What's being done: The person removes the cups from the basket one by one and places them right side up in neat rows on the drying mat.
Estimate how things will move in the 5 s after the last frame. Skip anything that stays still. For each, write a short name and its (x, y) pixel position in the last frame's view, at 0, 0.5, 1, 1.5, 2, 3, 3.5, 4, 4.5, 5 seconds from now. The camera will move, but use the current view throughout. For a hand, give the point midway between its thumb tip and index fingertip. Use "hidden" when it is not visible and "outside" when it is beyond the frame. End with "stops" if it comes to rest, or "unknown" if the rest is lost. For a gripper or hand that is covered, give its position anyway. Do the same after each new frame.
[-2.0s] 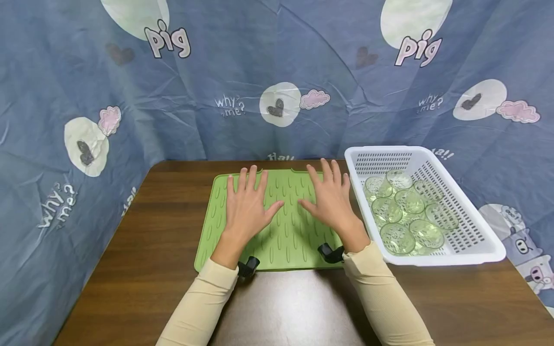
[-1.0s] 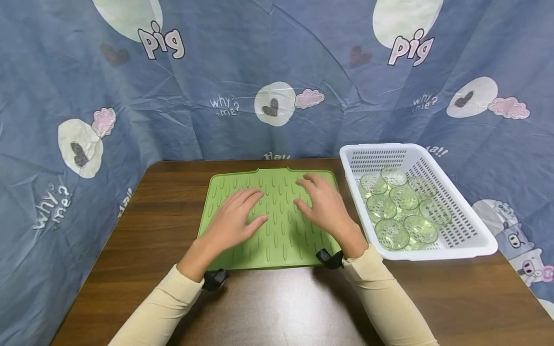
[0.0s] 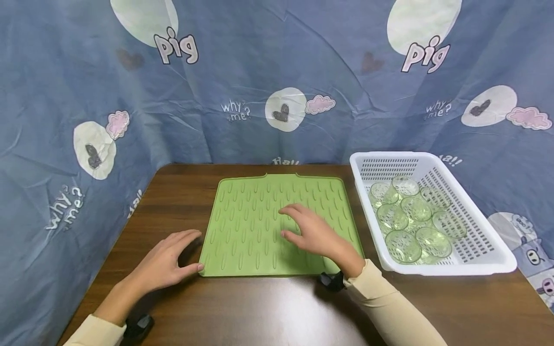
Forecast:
left hand: (196, 247) (197, 257) stops
right hand: (271, 220) (274, 226) (312, 235) (368, 217) (386, 206) (395, 236) (395, 240) (389, 238) stops

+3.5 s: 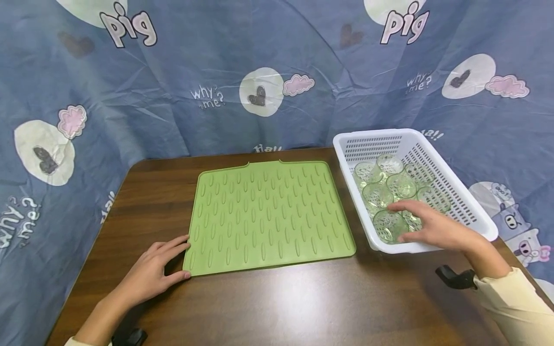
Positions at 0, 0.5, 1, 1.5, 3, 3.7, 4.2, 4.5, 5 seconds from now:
green glass cup: (388, 228) (388, 228) (387, 224) (388, 224) (391, 204) (381, 186) (346, 186) (314, 192) (286, 196)
right hand: (381, 223) (375, 222) (374, 222) (374, 222) (381, 202) (372, 183) (335, 184) (304, 190) (274, 193)

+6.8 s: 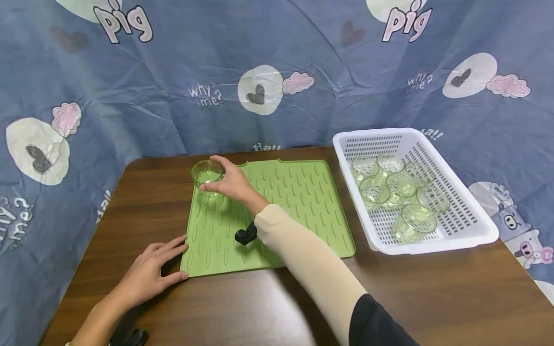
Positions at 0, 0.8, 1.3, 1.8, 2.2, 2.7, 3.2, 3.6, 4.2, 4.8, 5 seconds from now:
right hand: (197, 171) (195, 173) (195, 173) (193, 173) (195, 172) (200, 168) (211, 167) (240, 182) (295, 196) (410, 179) (429, 179)

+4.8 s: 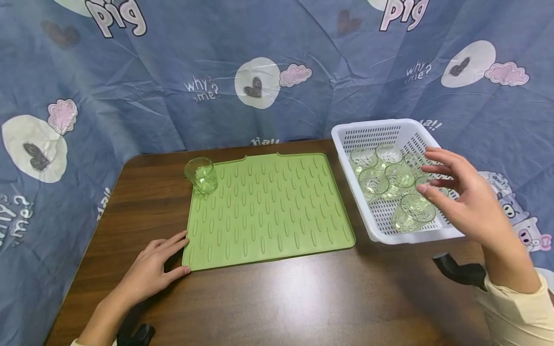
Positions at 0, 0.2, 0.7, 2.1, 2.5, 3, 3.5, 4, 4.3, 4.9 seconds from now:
green glass cup: (413, 211) (413, 211) (413, 211) (406, 211) (403, 211) (403, 210) (406, 202) (414, 194) (417, 189) (411, 186)
right hand: (409, 171) (428, 170) (419, 188) (395, 205) (391, 205) (391, 205) (396, 200) (404, 189) (405, 186) (398, 183)

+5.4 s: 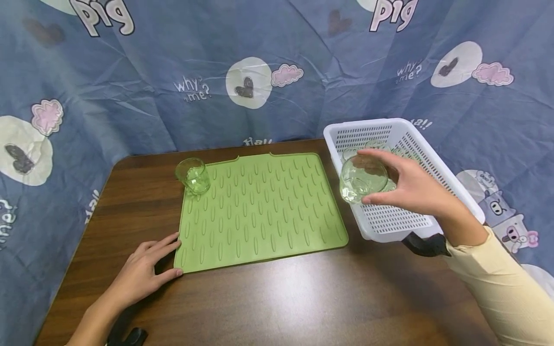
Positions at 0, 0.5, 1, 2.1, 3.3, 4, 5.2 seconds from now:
green glass cup: (362, 179) (319, 180) (269, 194) (220, 212) (196, 233) stops
right hand: (349, 177) (306, 182) (257, 191) (208, 208) (181, 227) (181, 226) (208, 207)

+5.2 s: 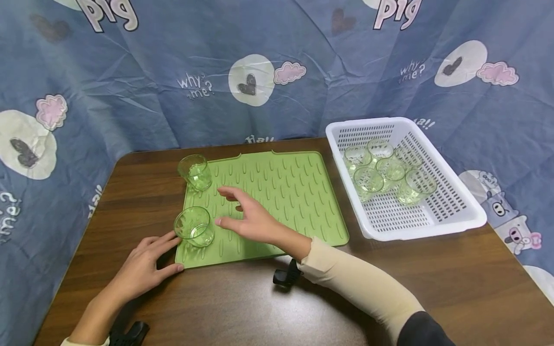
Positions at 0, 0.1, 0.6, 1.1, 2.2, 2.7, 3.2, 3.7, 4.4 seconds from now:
green glass cup: (408, 161) (408, 161) (408, 161) (408, 161) (408, 161) (408, 161) (403, 158) (399, 158) (394, 156)
right hand: (210, 203) (219, 202) (283, 196) (336, 176) (397, 136) (393, 146) (390, 149) (387, 150) (384, 148)

